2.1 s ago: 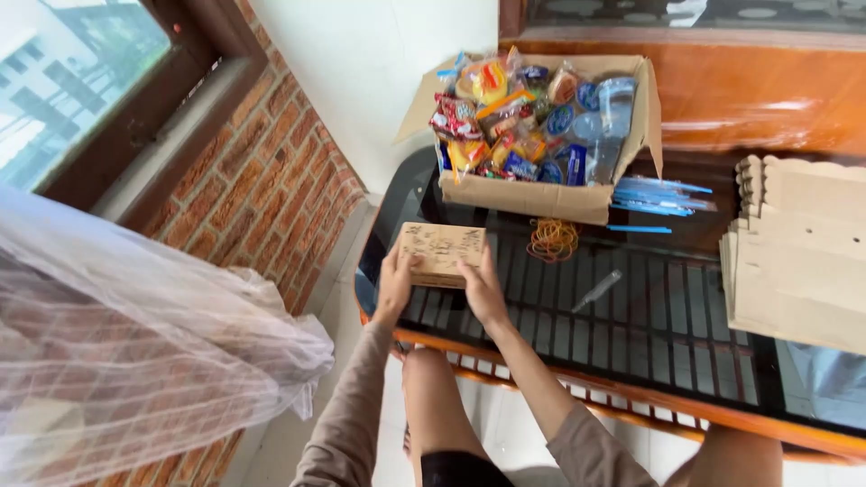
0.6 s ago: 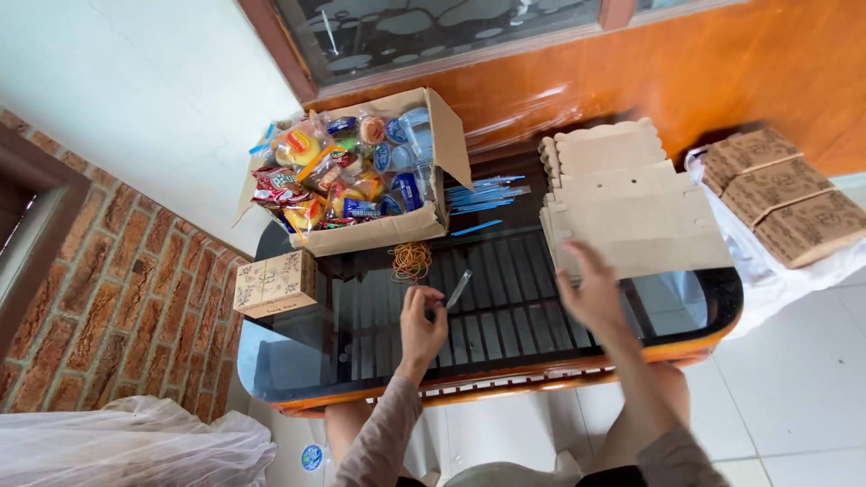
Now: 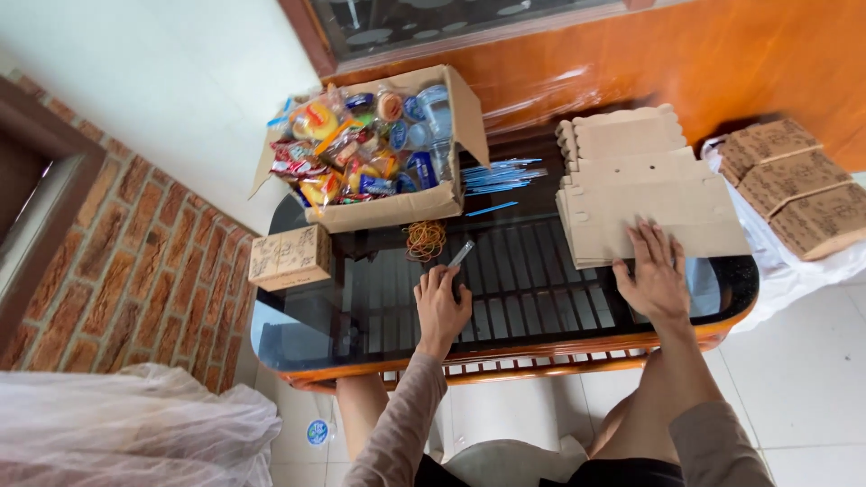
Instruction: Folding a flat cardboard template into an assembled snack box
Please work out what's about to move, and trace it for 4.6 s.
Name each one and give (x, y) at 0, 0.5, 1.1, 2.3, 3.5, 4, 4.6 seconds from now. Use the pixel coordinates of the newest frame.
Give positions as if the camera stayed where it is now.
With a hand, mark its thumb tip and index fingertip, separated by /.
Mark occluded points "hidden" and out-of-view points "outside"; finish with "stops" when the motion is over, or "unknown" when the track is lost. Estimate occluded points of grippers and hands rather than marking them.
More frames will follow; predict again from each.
clear plastic wrapper strip: (460, 254) (434, 250) (340, 291) (248, 319) stops
left hand: (461, 287)/(460, 272) (427, 276)/(427, 267) (336, 305)/(339, 312) (282, 338)/(267, 332) (394, 307)/(388, 288) (580, 261)/(580, 234) (606, 240)/(601, 227)
right hand: (616, 260)/(629, 229) (613, 259)/(625, 230) (614, 261)/(626, 228) (648, 252)/(639, 244) (640, 246)/(646, 224) (638, 243)/(639, 224) (633, 255)/(648, 231)

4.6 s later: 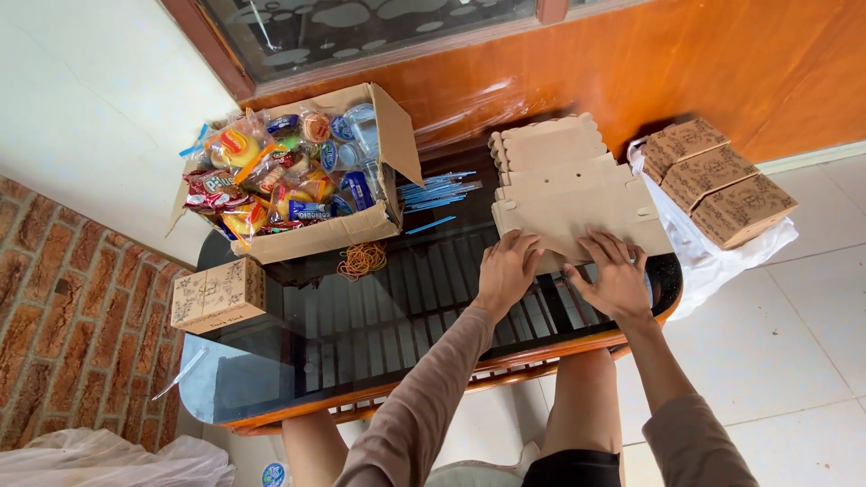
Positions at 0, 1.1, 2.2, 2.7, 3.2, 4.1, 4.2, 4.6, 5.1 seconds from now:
scalloped cardboard box template: (574, 198) (534, 204) (434, 296) stops
left hand: (541, 252)/(536, 238) (534, 259)/(511, 229) (396, 347)/(389, 311) (445, 365)/(426, 324) (437, 380)/(424, 335) (415, 381)/(413, 348) (408, 385)/(408, 355) (386, 355)/(396, 350) (391, 340)/(370, 326)
right hand: (567, 264)/(579, 240) (546, 266)/(559, 257) (435, 373)/(441, 323) (447, 377)/(457, 321) (451, 373)/(462, 311) (490, 371)/(484, 331) (502, 368)/(489, 340) (512, 335)/(508, 329) (503, 321)/(517, 286)

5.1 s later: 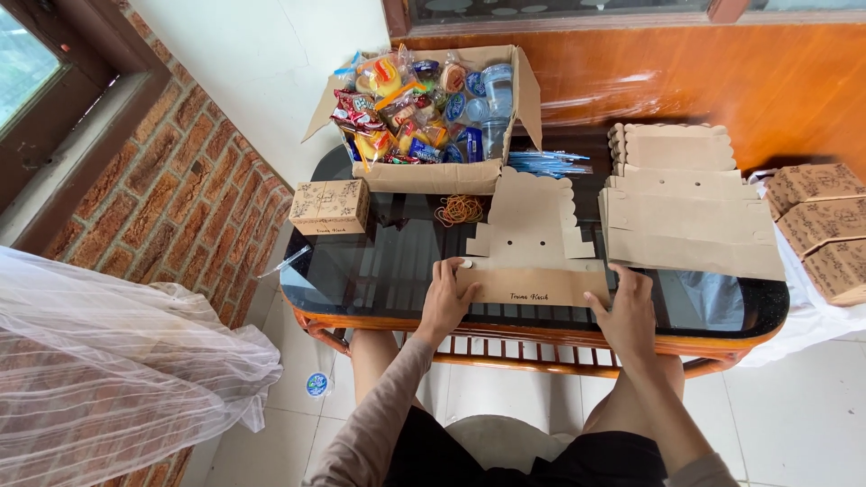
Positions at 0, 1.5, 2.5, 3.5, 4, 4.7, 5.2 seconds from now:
scalloped cardboard box template: (530, 253) (532, 251) (523, 258) (524, 281) (527, 268) (535, 267) (526, 266)
left hand: (477, 283)/(461, 265) (556, 312)/(538, 273) (504, 303)/(491, 274) (480, 330)/(493, 297) (476, 269)/(459, 282) (484, 273)/(484, 252) (478, 281)/(476, 258)
right hand: (588, 296)/(612, 267) (578, 309)/(589, 278) (550, 322)/(576, 283) (568, 340)/(564, 298) (585, 278)/(603, 301) (497, 295)/(490, 260) (563, 284)/(580, 261)

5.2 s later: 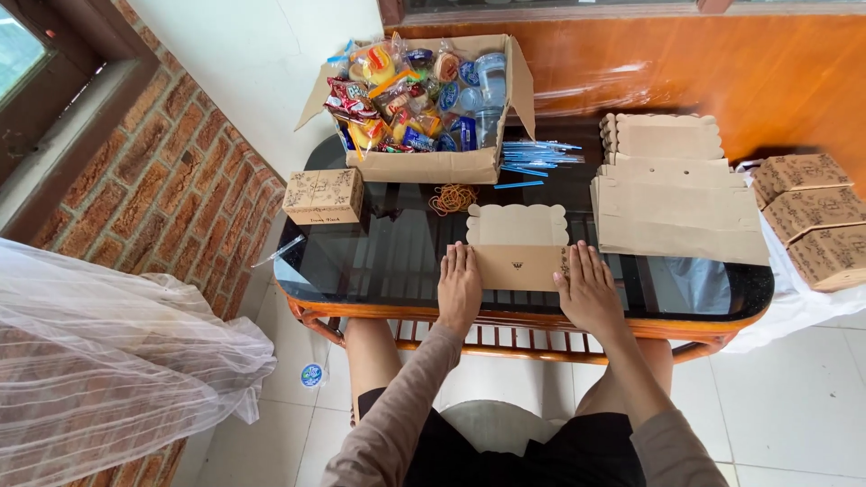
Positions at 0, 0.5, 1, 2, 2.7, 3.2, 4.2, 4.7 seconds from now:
scalloped cardboard box template: (518, 257) (514, 256) (517, 259) (520, 254) (527, 266) (524, 271) (526, 271) (525, 278)
left hand: (472, 273)/(469, 249) (552, 298)/(541, 262) (468, 273)/(454, 245) (493, 288)/(485, 237) (480, 299)/(501, 283) (505, 325)/(500, 287) (519, 245)/(516, 195) (517, 239)/(518, 209)
right hand: (554, 274)/(572, 251) (557, 275)/(573, 251) (521, 277)/(535, 253) (530, 296)/(546, 238) (559, 319)/(545, 290) (532, 330)/(543, 290) (528, 236)/(518, 190) (532, 234)/(524, 207)

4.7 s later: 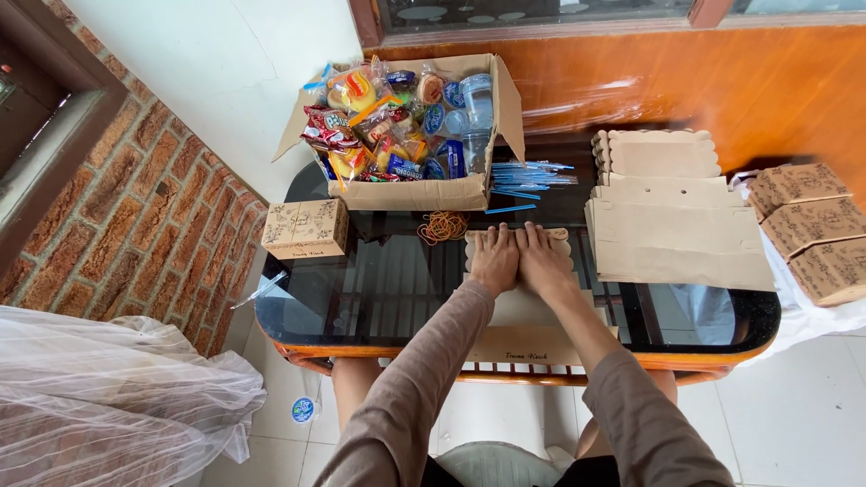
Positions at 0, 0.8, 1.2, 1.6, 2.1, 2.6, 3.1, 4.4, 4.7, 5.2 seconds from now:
scalloped cardboard box template: (522, 306) (520, 305) (516, 315) (520, 306) (518, 307) (517, 304) (517, 303) (515, 311) (516, 315) (514, 323)
left hand: (513, 264)/(512, 233) (496, 277)/(485, 240) (498, 277)/(483, 240) (497, 278)/(484, 240) (500, 285)/(489, 243) (487, 280)/(479, 244) (490, 281)/(484, 241) (490, 259)/(495, 245) (516, 319)/(497, 278) (506, 346)/(497, 317)
right hand: (528, 259)/(518, 231) (524, 275)/(547, 239) (502, 276)/(511, 246) (523, 281)/(552, 244) (523, 281)/(552, 244) (541, 246)/(549, 238) (539, 244)/(542, 231) (551, 262)/(544, 252) (553, 285)/(531, 273) (542, 328)/(527, 303)

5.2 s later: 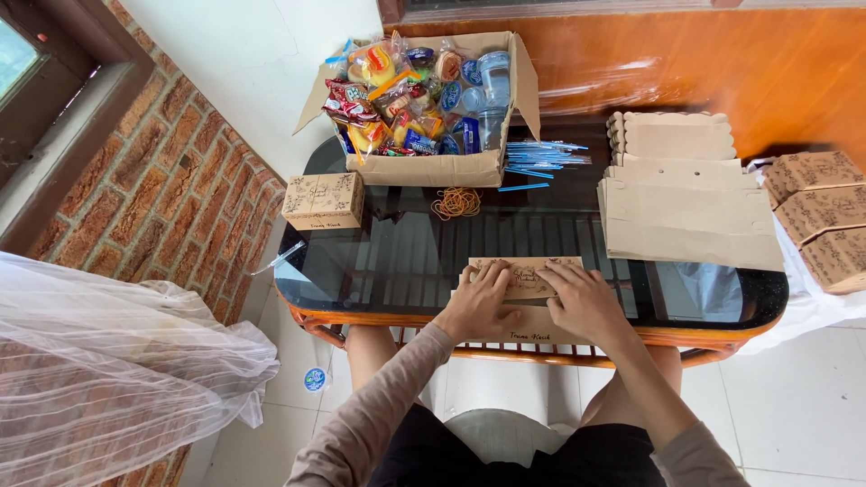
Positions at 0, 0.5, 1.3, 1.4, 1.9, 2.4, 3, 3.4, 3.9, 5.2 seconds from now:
left hand: (518, 316)/(510, 289) (514, 308)/(509, 285) (512, 305)/(507, 285) (517, 292)/(507, 284) (533, 280)/(530, 254) (501, 279)/(495, 249) (522, 280)/(509, 249) (517, 286)/(505, 255) (499, 286)/(488, 255) (495, 287)/(499, 274)
right hand: (555, 299)/(540, 275) (555, 294)/(539, 268) (548, 275)/(560, 252) (549, 276)/(561, 252) (551, 277)/(561, 252) (503, 291)/(499, 264) (553, 280)/(564, 252) (556, 280)/(565, 254) (503, 309)/(498, 278) (570, 282)/(560, 262)

